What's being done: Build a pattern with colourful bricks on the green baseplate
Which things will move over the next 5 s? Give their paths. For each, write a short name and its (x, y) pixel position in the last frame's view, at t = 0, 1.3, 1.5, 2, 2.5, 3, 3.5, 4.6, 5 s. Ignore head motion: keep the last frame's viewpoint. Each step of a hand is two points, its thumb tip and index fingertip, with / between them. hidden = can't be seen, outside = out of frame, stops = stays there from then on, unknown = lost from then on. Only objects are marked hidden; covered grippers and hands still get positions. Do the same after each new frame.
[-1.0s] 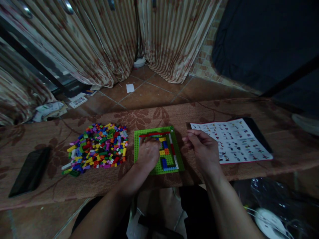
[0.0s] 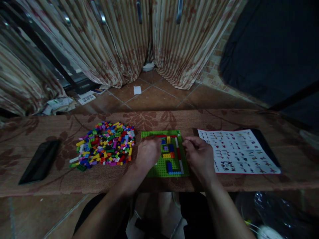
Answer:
right hand: (185, 140)/(184, 139) (174, 142)/(173, 140) (172, 142)/(170, 141) (172, 141)/(168, 140) (170, 142)/(166, 143) (170, 142)/(166, 143) (171, 140)/(166, 140) (177, 146)/(173, 146) (170, 148)/(174, 152)

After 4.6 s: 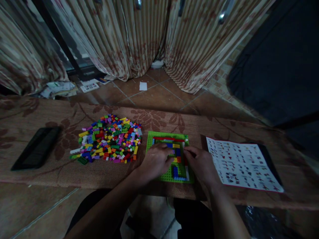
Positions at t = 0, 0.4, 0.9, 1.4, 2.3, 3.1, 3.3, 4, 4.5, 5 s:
left hand: (173, 157)/(173, 156) (175, 163)/(173, 160) (174, 162)/(173, 161) (173, 162)/(172, 162) (172, 161)/(171, 161) (169, 161)/(169, 161) (170, 161)/(170, 161) (171, 161)/(172, 162) (172, 160)/(169, 165) (170, 161)/(169, 165)
right hand: (186, 150)/(181, 150) (178, 152)/(181, 157) (178, 153)/(181, 157) (178, 152)/(181, 157) (184, 154)/(182, 157) (192, 152)/(188, 155) (192, 152)/(187, 154) (191, 151)/(186, 155) (190, 151)/(186, 154) (183, 161)/(181, 159)

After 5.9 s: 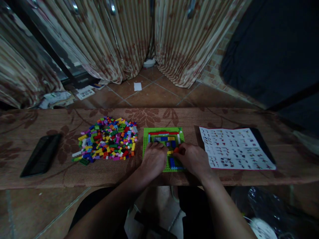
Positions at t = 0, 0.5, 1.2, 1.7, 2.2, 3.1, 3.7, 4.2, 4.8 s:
left hand: (165, 154)/(166, 155) (167, 155)/(168, 155) (162, 152)/(168, 147) (164, 151)/(165, 153) (167, 153)/(167, 150) (165, 152)/(167, 152) (147, 136)/(149, 135) stops
right hand: (175, 153)/(179, 152) (175, 153)/(179, 153) (177, 152)/(173, 151) (177, 152)/(175, 153) (177, 152)/(175, 152) (177, 152)/(177, 151) (178, 143)/(177, 142) (174, 144)/(175, 144) (181, 140)/(182, 141)

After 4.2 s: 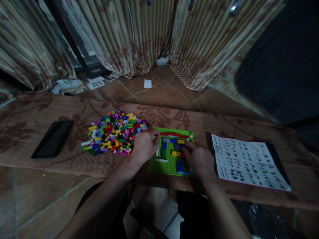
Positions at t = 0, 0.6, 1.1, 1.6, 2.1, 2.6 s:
left hand: (159, 136)/(161, 136) (157, 135)/(160, 134) (152, 134)/(153, 132) (152, 135)/(153, 134) (154, 133)/(154, 134) (153, 135)/(156, 136)
right hand: (184, 148)/(185, 147) (192, 144)/(192, 145) (201, 148)/(197, 148) (200, 148)/(195, 146) (199, 146)/(194, 144) (198, 145)/(194, 144)

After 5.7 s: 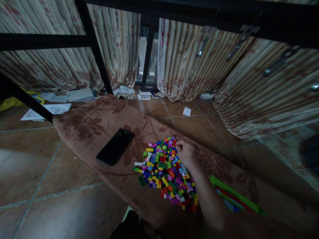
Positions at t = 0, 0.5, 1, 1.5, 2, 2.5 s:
small purple brick: (177, 145) (216, 174) (235, 197) (303, 220) (313, 232) hidden
right hand: (178, 146)/(175, 146) (217, 175)/(214, 169) (239, 201)/(226, 189) (307, 225)/(301, 220) outside/(311, 230) (282, 232)/(271, 225)

